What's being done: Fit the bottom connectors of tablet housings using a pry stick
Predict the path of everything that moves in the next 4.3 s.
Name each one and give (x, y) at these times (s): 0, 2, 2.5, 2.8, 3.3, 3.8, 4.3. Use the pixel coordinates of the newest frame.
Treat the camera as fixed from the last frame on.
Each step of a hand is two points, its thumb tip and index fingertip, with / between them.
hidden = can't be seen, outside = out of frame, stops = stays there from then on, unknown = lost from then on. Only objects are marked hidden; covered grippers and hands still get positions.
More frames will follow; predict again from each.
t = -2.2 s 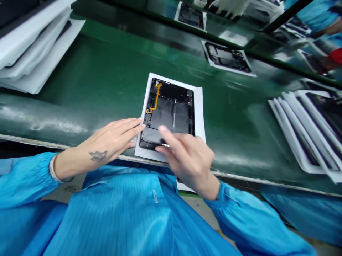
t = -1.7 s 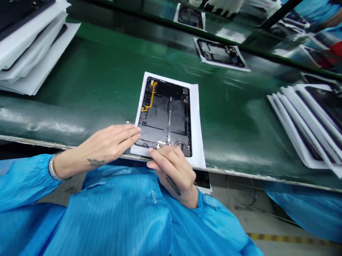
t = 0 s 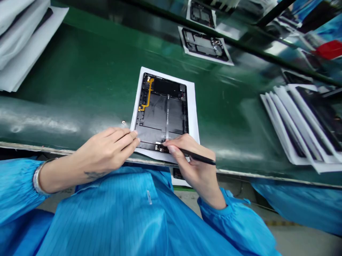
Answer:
black pry stick: (190, 154) (214, 117) (195, 117) (193, 119) (269, 123) (246, 173) (196, 150)
black tablet housing on white sheet: (205, 45) (205, 45) (198, 21) (197, 24) (202, 43) (166, 116) (166, 116)
left hand: (130, 146)/(139, 139) outside (172, 21)/(166, 18) (180, 8)/(172, 6) (191, 33)/(195, 35) (146, 158)/(160, 135) (140, 132)/(137, 136)
right hand: (168, 145)/(163, 149) (186, 114)/(178, 117) (185, 112)/(176, 123) (184, 114)/(178, 122) (240, 117)/(226, 118) (224, 159)/(208, 153) (180, 141)/(167, 140)

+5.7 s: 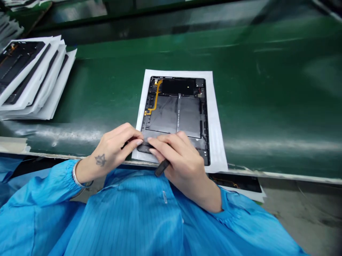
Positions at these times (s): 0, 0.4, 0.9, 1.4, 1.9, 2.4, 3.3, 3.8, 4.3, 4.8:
black pry stick: (161, 166) (152, 171) (149, 170) (171, 151) (168, 149) hidden hidden (200, 200) (204, 197) (189, 200)
left hand: (140, 140)/(143, 142) (135, 145)/(138, 143) (128, 151)/(138, 143) (139, 151)/(146, 140) (141, 151)/(147, 138) (141, 149)/(146, 139) (138, 149)/(145, 134) (133, 153)/(145, 146) stops
right hand: (154, 147)/(147, 145) (153, 152)/(143, 146) (149, 152)/(141, 146) (171, 154)/(164, 138) (161, 150)/(148, 146) (149, 155)/(153, 156) (152, 151)/(149, 147) (166, 180)/(158, 164) (182, 165)/(172, 160) (170, 167)/(160, 160)

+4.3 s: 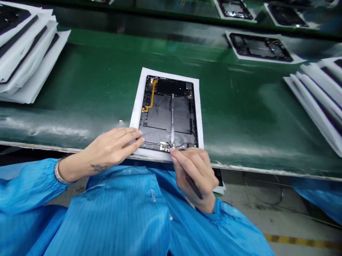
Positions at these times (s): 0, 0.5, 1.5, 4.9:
black pry stick: (192, 185) (179, 188) (170, 148) (195, 107)
left hand: (130, 145)/(143, 140) (128, 144)/(142, 139) (131, 146)/(142, 141) outside
right hand: (173, 158)/(166, 152) (162, 159)/(155, 153) (153, 144)/(147, 146) (185, 101)/(177, 111)

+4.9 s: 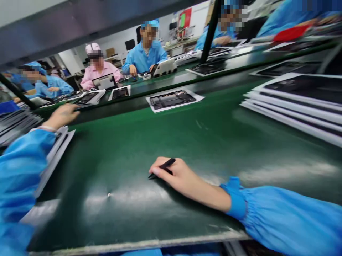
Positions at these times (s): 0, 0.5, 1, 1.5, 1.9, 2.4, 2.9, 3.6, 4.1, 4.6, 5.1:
black pry stick: (162, 168) (166, 175) (163, 170) hidden (193, 239) (158, 206) (135, 238) (142, 239) (131, 252) (132, 250) (144, 210)
black tablet housing on white sheet: (172, 100) (168, 101) (161, 125) (147, 171) (152, 170) stops
left hand: (83, 114)/(81, 111) (152, 102)/(148, 101) unknown
right hand: (151, 166)/(151, 174) (154, 175)/(154, 182) (153, 170)/(152, 176) outside (177, 225)/(164, 224) (148, 199)/(137, 202) (133, 212)/(129, 217) (134, 212)/(129, 212) (134, 219)/(126, 208) (120, 244)/(124, 205) (143, 211)/(125, 204)

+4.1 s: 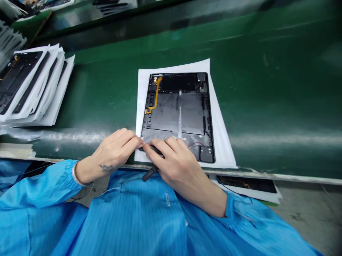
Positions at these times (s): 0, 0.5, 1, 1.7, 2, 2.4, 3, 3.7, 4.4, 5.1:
black pry stick: (150, 172) (153, 172) (169, 147) (166, 148) (169, 150) (175, 152) (193, 159) (208, 189) (205, 197) (176, 156)
left hand: (139, 144)/(140, 143) (135, 154)/(142, 144) (143, 151)/(148, 138) (141, 147)/(149, 137) (143, 148)/(150, 137) (143, 147)/(149, 136) (135, 148)/(141, 133) (135, 150)/(148, 145) (137, 152)/(150, 145) (145, 153)/(151, 146)
right hand: (154, 152)/(145, 143) (142, 167)/(144, 140) (165, 147)/(146, 140) (161, 151)/(150, 148) (154, 150)/(152, 152) (149, 150)/(156, 155) (172, 146)/(160, 126) (184, 164)/(171, 156) (180, 164)/(168, 159) (155, 149)/(149, 153)

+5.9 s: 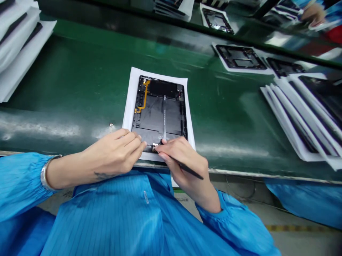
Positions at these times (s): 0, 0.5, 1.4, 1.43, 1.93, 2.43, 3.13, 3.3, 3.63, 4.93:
black pry stick: (181, 164) (193, 164) (243, 131) (244, 124) hidden hidden (172, 184) (174, 187) (189, 184) (143, 164)
black tablet housing on white sheet: (160, 114) (160, 119) (67, 69) (67, 70) (70, 66) stops
black tablet housing on white sheet: (240, 57) (240, 57) (240, 57) (240, 57) (256, 36) (241, 36) (161, 124) (162, 125) (165, 123) (166, 119)
left hand: (137, 147)/(144, 143) (130, 123)/(144, 110) (56, 33)/(52, 33) (55, 33)/(51, 27) unknown
right hand: (160, 156)/(153, 156) (168, 153)/(161, 153) (226, 124)/(212, 125) (232, 114)/(214, 117) (212, 46)/(219, 38) (198, 48)/(203, 38) (182, 166)/(164, 162) (182, 169)/(165, 165) (169, 160)/(161, 154) (143, 147)/(134, 143)

